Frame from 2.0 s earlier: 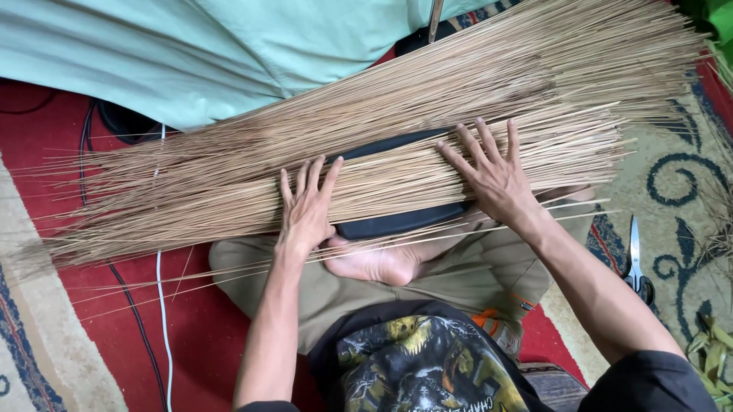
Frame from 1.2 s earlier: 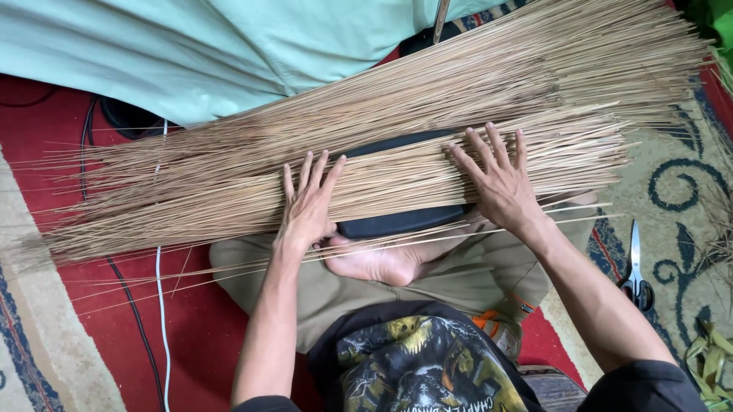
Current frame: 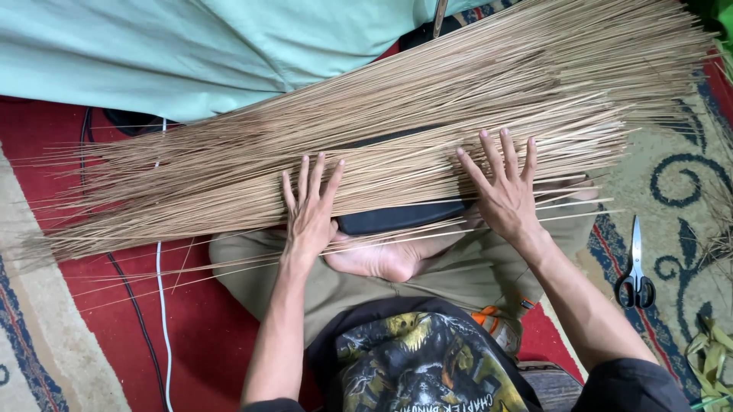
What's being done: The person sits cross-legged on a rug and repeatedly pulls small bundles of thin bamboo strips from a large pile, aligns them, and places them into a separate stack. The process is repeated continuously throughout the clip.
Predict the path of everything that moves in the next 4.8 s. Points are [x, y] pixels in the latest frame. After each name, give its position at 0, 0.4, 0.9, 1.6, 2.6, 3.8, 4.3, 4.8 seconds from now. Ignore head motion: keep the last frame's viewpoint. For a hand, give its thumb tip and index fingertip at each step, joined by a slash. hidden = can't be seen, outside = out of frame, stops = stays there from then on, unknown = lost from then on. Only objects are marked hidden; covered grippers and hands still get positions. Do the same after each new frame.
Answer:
small bundle of thin bamboo strips: [389, 239] [389, 239] [387, 237] [389, 235] [388, 289] stops
left hand: [329, 226]/[341, 163] [335, 216]/[343, 205] [334, 218]/[331, 213] [337, 249]/[324, 232] [325, 309]/[303, 311] [326, 212]/[320, 202] [330, 207]/[325, 203] [337, 208]/[333, 200]
right hand: [489, 195]/[459, 151] [483, 193]/[472, 188] [484, 201]/[479, 203] [459, 230]/[470, 197] [464, 273]/[473, 267] [478, 187]/[479, 178] [471, 173]/[474, 170] [472, 177]/[476, 177]

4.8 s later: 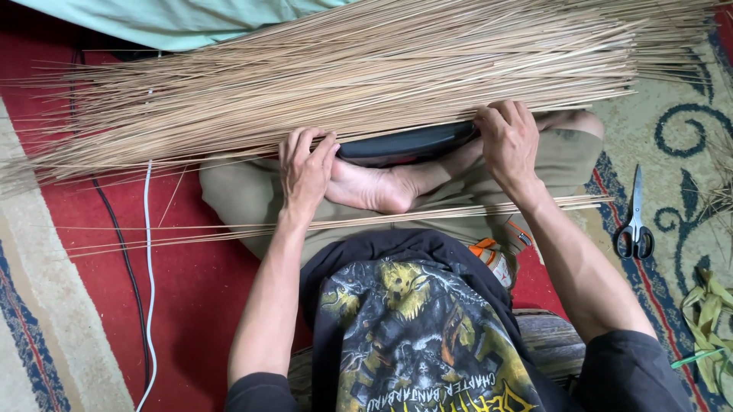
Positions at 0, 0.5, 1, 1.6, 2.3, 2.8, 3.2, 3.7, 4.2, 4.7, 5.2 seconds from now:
single thin bamboo strip: [395, 129] [396, 150] [389, 194] hidden hidden hidden hidden hidden hidden hidden hidden
single thin bamboo strip: hidden hidden hidden hidden hidden hidden hidden [388, 133] [388, 148] hidden hidden
left hand: [339, 144]/[336, 136] [330, 163]/[333, 155] [325, 203]/[326, 198] [319, 222]/[316, 217] [326, 219]/[323, 219] [332, 206]/[321, 199] [333, 153]/[332, 142] [328, 148]/[333, 144] [321, 161]/[325, 158] [323, 219]/[321, 215] [321, 227]/[322, 224]
right hand: [474, 117]/[477, 117] [482, 143]/[485, 141] [474, 188]/[476, 184] [460, 205]/[460, 198] [457, 207]/[459, 203] [462, 201]/[462, 194] [469, 127]/[467, 116] [456, 125]/[455, 118] [460, 135]/[461, 136] [464, 203]/[464, 201] [461, 214]/[460, 210]

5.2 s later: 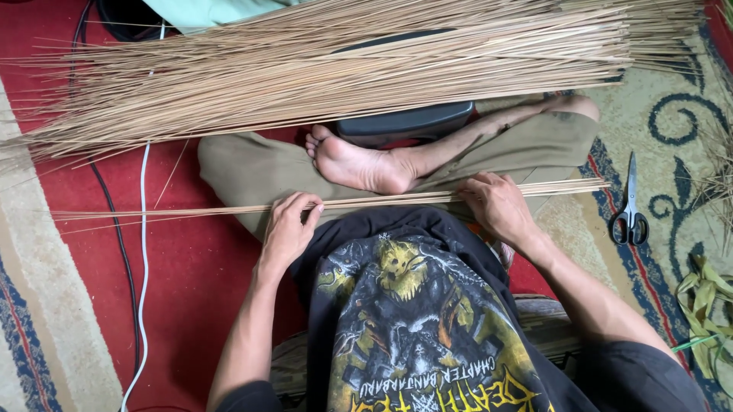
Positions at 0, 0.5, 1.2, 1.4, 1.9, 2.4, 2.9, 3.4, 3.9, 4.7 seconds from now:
left hand: [322, 207]/[323, 205] [322, 207]/[322, 205] [322, 189]/[313, 167] [330, 166]/[324, 147] [338, 120]/[335, 108] [341, 118]/[341, 114] [343, 118]/[341, 117] [341, 121]/[338, 118] [340, 110]/[340, 110] [331, 149]/[331, 146]
right hand: [461, 197]/[460, 193] [459, 197]/[456, 193] [464, 173]/[464, 159] [462, 147]/[465, 123] [455, 96]/[460, 79] [454, 90]/[458, 90] [454, 92]/[460, 90] [453, 102]/[460, 98] [453, 101]/[459, 99] [449, 132]/[453, 131]

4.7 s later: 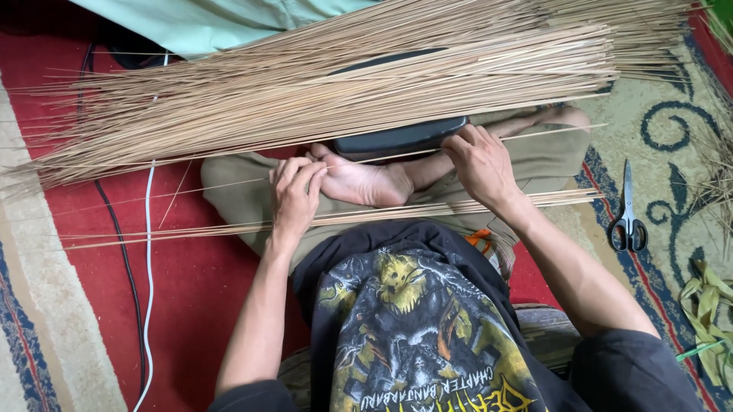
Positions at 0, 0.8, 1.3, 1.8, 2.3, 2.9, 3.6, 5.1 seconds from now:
left hand: [327, 169]/[327, 166] [327, 222]/[326, 221] [330, 186]/[328, 180] [367, 133]/[360, 101] [361, 133]/[353, 102] [359, 131]/[349, 101] stops
right hand: [443, 149]/[447, 149] [443, 210]/[446, 204] [455, 156]/[459, 148] [444, 95]/[451, 85] [453, 94]/[457, 96] [446, 104]/[461, 97] [470, 95]/[480, 95] [455, 91]/[459, 91]

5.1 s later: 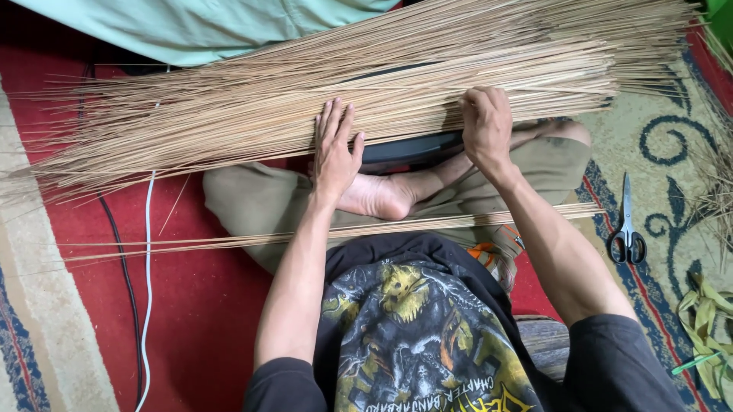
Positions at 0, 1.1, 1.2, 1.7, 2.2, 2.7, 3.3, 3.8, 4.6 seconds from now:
left hand: [363, 133]/[353, 105] [360, 125]/[365, 115] [361, 125]/[367, 116] [362, 123]/[367, 113] [363, 124]/[369, 114] [366, 126]/[371, 118] [366, 120]/[369, 114] [359, 124]/[359, 123] [365, 118]/[368, 113]
right hand: [459, 99]/[463, 99] [429, 117]/[433, 108] [398, 125]/[401, 116] [366, 123]/[372, 120] [377, 120]/[384, 119] [390, 130]/[395, 125] [390, 125]/[392, 116] stops

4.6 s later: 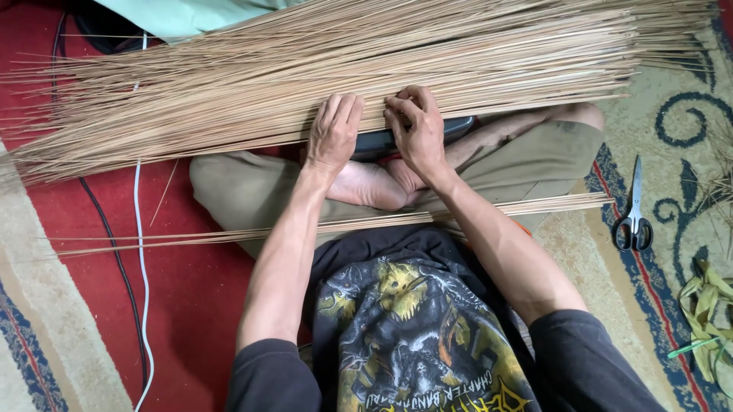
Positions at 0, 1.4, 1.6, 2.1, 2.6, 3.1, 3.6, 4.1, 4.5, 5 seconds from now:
single thin bamboo strip: hidden hidden hidden hidden hidden hidden hidden hidden [382, 131] [377, 202]
left hand: [360, 104]/[363, 99] [372, 96]/[374, 92] [373, 92]/[374, 92] [373, 90]/[372, 92] [372, 90]/[371, 92] [371, 92]/[369, 93] [374, 93]/[373, 94] [379, 102]/[376, 92] [304, 142]/[304, 136] [331, 209]/[328, 206]
right hand: [385, 111]/[386, 100] [394, 102]/[398, 100] [391, 99]/[397, 95] [390, 94]/[395, 96] [409, 104]/[412, 106] [603, 113]/[572, 126] [498, 96]/[513, 73] [411, 94]/[407, 90] [469, 117]/[459, 116] [508, 194]/[504, 189]

